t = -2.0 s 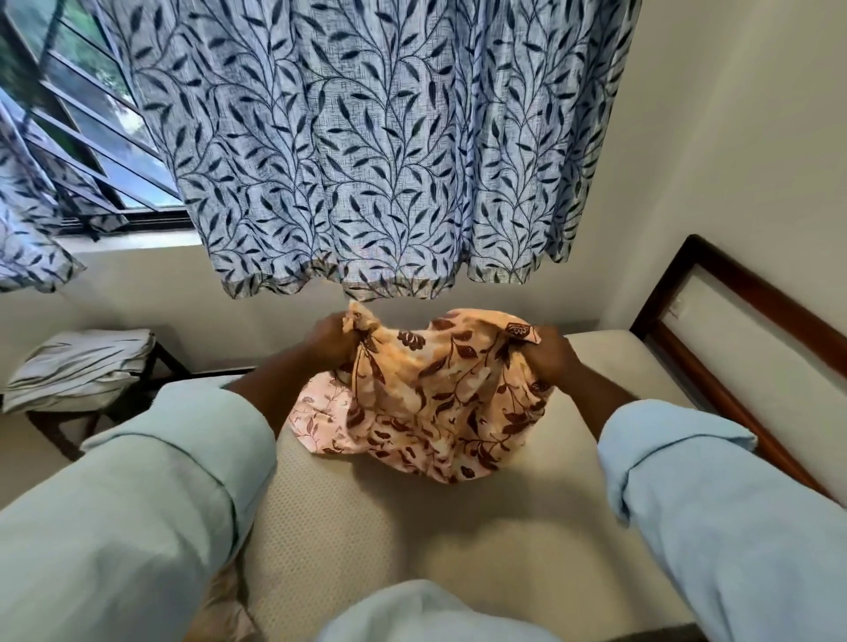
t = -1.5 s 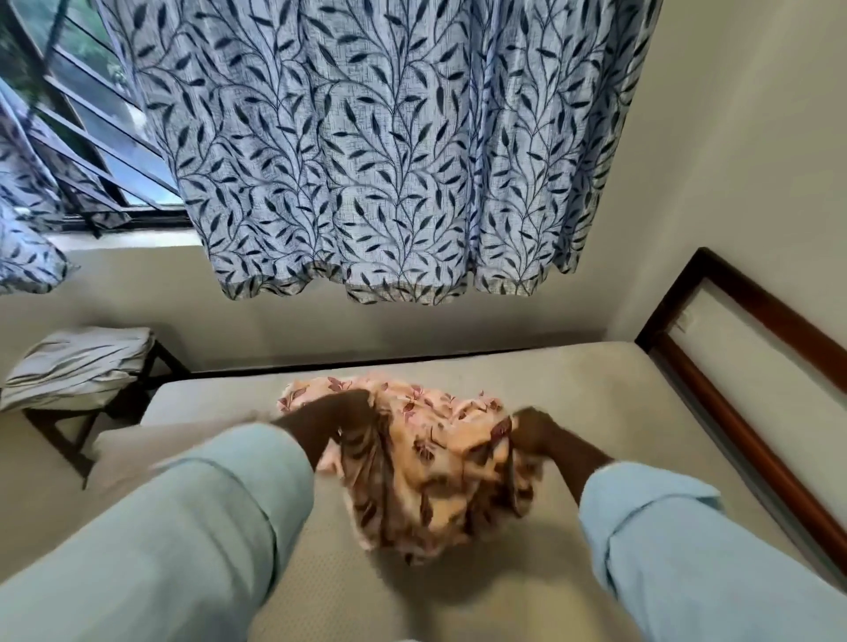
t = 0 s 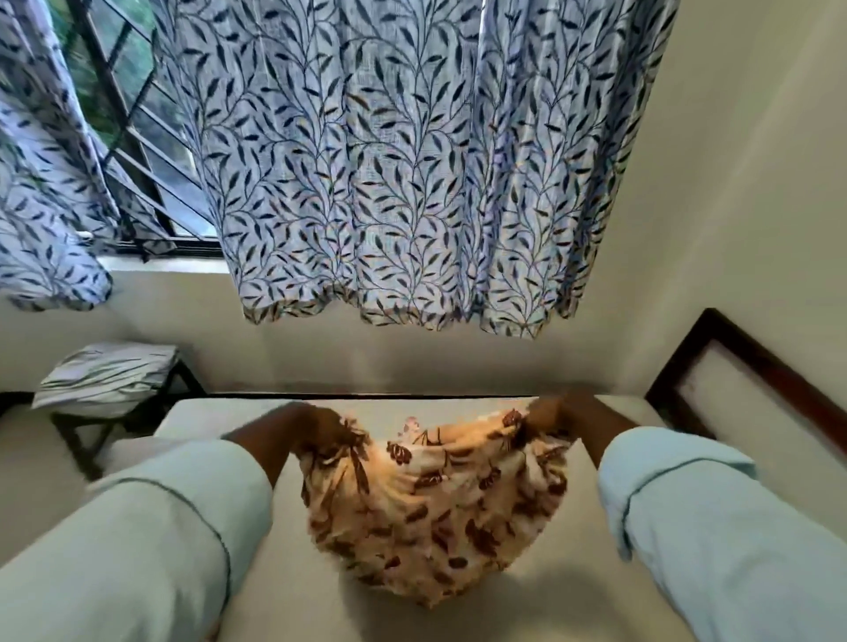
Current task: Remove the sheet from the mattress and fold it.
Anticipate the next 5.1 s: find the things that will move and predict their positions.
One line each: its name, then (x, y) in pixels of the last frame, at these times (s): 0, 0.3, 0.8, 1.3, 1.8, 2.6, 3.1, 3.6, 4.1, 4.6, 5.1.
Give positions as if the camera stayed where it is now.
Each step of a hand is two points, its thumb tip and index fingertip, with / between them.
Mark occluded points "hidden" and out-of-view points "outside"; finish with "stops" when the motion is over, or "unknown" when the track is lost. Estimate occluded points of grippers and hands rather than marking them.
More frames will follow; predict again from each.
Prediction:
orange floral sheet: (430, 503) (439, 369) (448, 226) (436, 385) (392, 612) (416, 577) (426, 455) (410, 466) (408, 481) (406, 487) (400, 506)
left hand: (355, 450)/(338, 458) (347, 224)/(359, 231) (319, 64)/(325, 72) (312, 329)/(327, 345) outside (340, 592)/(339, 587) (387, 372)/(369, 361) (395, 514)/(390, 506) (375, 598)/(382, 552) (373, 578)/(382, 576) (374, 568)/(381, 567)
right hand: (526, 436)/(533, 433) (543, 254)/(539, 250) (604, 130)/(601, 102) (561, 330)/(552, 319) outside outside (480, 385)/(493, 368) (456, 521)/(456, 507) (456, 608)/(447, 570) (452, 582)/(446, 581) (458, 583)/(459, 586)

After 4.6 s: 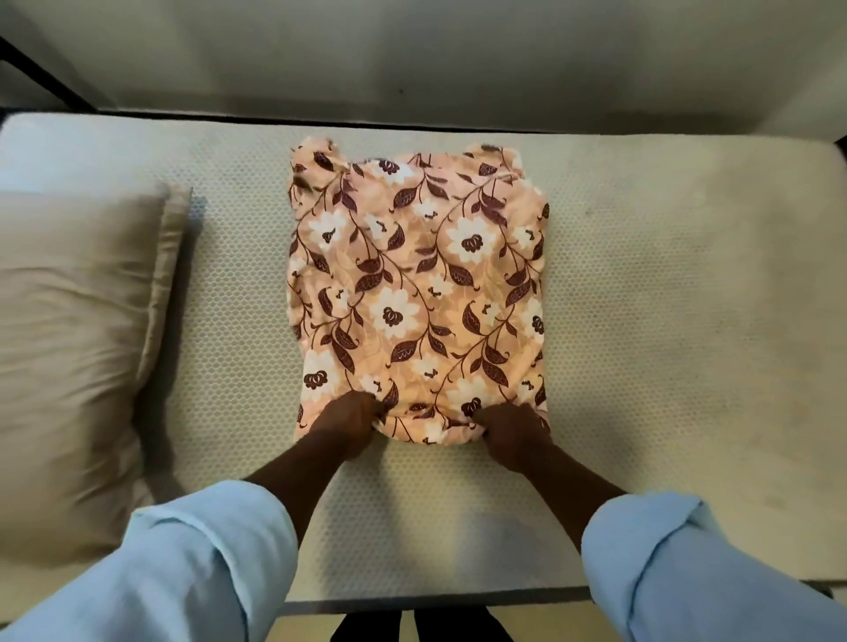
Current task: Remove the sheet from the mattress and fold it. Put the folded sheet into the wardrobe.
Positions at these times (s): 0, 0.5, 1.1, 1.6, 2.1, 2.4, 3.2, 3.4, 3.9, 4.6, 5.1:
orange floral sheet: (420, 294) (411, 334) (416, 274) (409, 275) (406, 277) (411, 277) (393, 259) (339, 252) outside hidden hidden
left hand: (371, 421)/(384, 414) (368, 431)/(381, 422) (388, 221)/(372, 190) (395, 301)/(386, 275) (374, 285)/(313, 267) (379, 287)/(337, 277) (298, 286)/(323, 270) (191, 241)/(263, 254) outside unknown
right hand: (486, 429)/(475, 421) (502, 454)/(500, 449) (477, 237)/(486, 201) (438, 316)/(448, 273) (475, 268)/(532, 263) (467, 280)/(513, 276) (472, 268)/(450, 262) (429, 216)/(408, 237) outside/(18, 370) unknown

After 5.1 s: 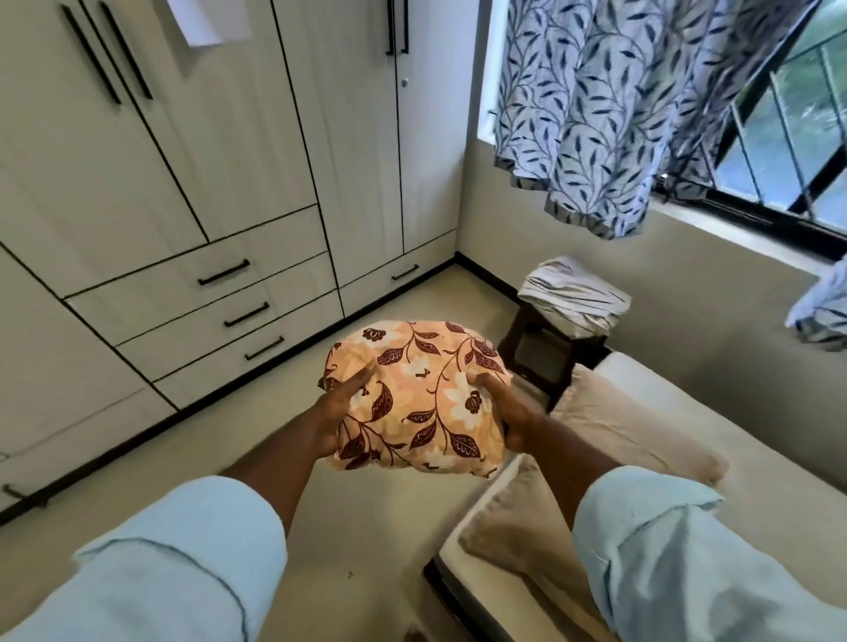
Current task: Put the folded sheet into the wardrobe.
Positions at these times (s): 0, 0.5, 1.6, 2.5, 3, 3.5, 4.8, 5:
orange floral sheet: (417, 394) (355, 283) (395, 147) (398, 93) (414, 91) (432, 110) (446, 122) (439, 108)
light wood wardrobe door: (347, 126) (347, 126) (347, 126) (347, 126) (324, 27) (368, 7) outside outside
left hand: (380, 368)/(385, 377) (335, 278)/(346, 286) (372, 154)/(386, 153) (372, 116)/(380, 116) (381, 122)/(387, 116) (394, 138)/(394, 137) (408, 138)/(408, 139) (402, 117)/(399, 121)
right hand: (466, 380)/(459, 389) (408, 275)/(401, 296) (429, 162)/(434, 179) (395, 59)/(400, 46) (395, 57)/(394, 52) (411, 61)/(411, 64) (439, 126)/(433, 154) (439, 113)/(425, 142)

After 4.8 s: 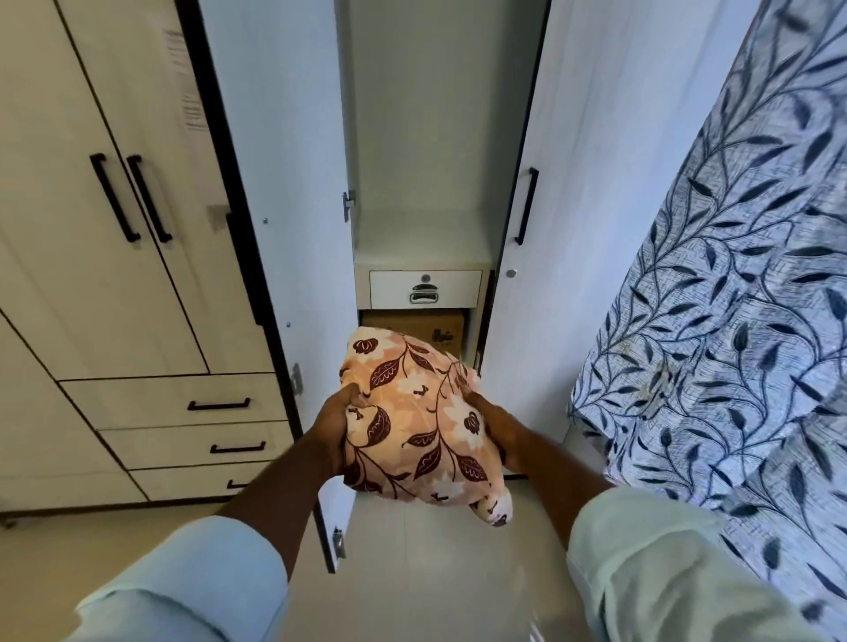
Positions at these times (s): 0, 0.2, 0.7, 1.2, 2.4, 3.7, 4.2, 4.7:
orange floral sheet: (417, 421) (425, 389) (453, 300) (442, 235) (421, 211) (431, 221) stops
left hand: (367, 406)/(390, 393) (379, 367)/(396, 357) (412, 292)/(424, 295) (407, 223)/(414, 228) (417, 223)/(402, 219) (420, 295)/(399, 285) (409, 332)/(393, 315) (342, 383)/(332, 403)
right hand: (458, 388)/(447, 415) (472, 366)/(441, 392) (479, 298)/(479, 305) (468, 237)/(480, 229) (432, 229)/(445, 229) (449, 290)/(454, 278) (446, 327)/(450, 318) (391, 381)/(393, 353)

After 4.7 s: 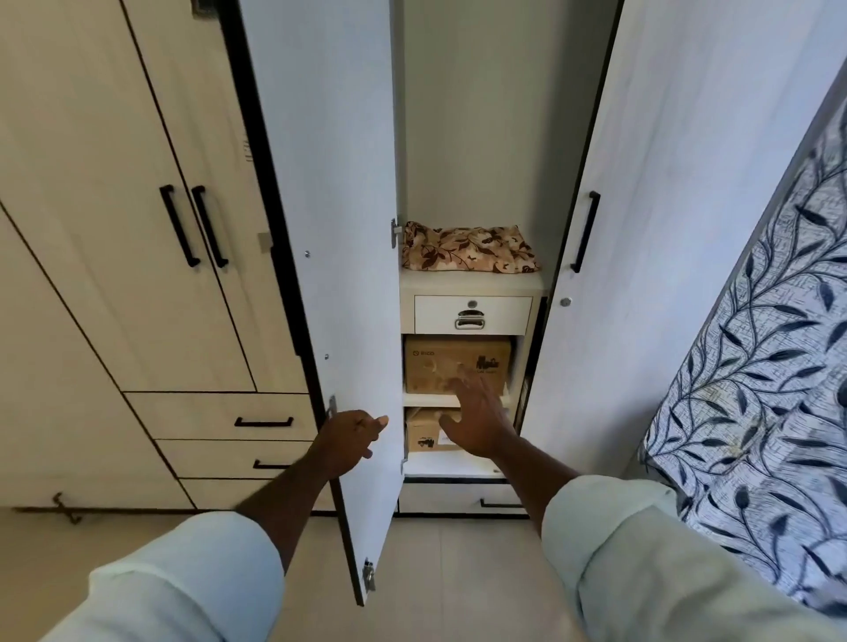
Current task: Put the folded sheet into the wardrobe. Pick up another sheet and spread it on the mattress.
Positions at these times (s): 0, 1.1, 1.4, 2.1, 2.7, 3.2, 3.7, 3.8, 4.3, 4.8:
light wood wardrobe door: (340, 252) (404, 267) (428, 260) (479, 238) (471, 222) (457, 222) stops
left hand: (387, 417)/(376, 438) (394, 387)/(402, 394) (432, 371)/(443, 381) (490, 335)/(489, 330) (504, 300)/(494, 320) (498, 298)/(492, 321) (497, 311)/(492, 329) (502, 325)/(496, 335) (611, 442)/(599, 448) outside
right hand: (438, 418)/(441, 387) (422, 429)/(452, 421) (466, 401)/(496, 413) (549, 351)/(559, 362) (546, 321)/(571, 332) (541, 306)/(563, 316) (561, 322)/(563, 339) (570, 340)/(572, 357) (674, 533)/(682, 552) outside

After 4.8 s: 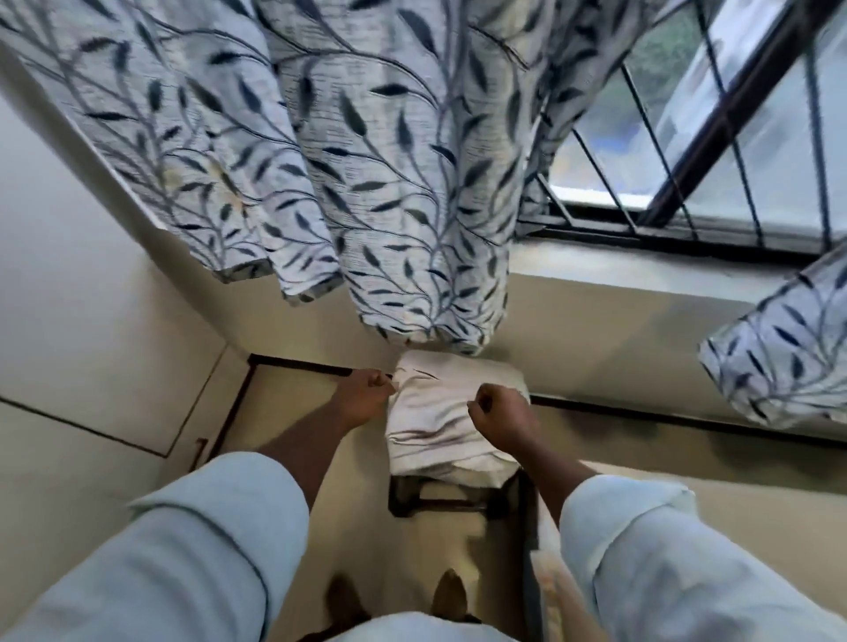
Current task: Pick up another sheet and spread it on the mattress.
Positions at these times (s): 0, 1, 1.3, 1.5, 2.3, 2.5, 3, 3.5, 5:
plain cream sheet: (447, 417) (456, 416) (457, 418) (459, 418) (449, 458) (458, 481) (497, 583) outside outside
left hand: (395, 391)/(389, 400) (427, 416)/(392, 404) (424, 414)/(398, 412) (432, 409)/(414, 408) (445, 430)/(449, 436) (458, 463)/(466, 464) outside/(516, 596) outside unknown
right hand: (473, 405)/(484, 413) (475, 445)/(482, 434) (477, 446)/(484, 434) (474, 447)/(488, 435) (464, 486)/(488, 435) (472, 526)/(503, 465) outside/(561, 603) outside unknown

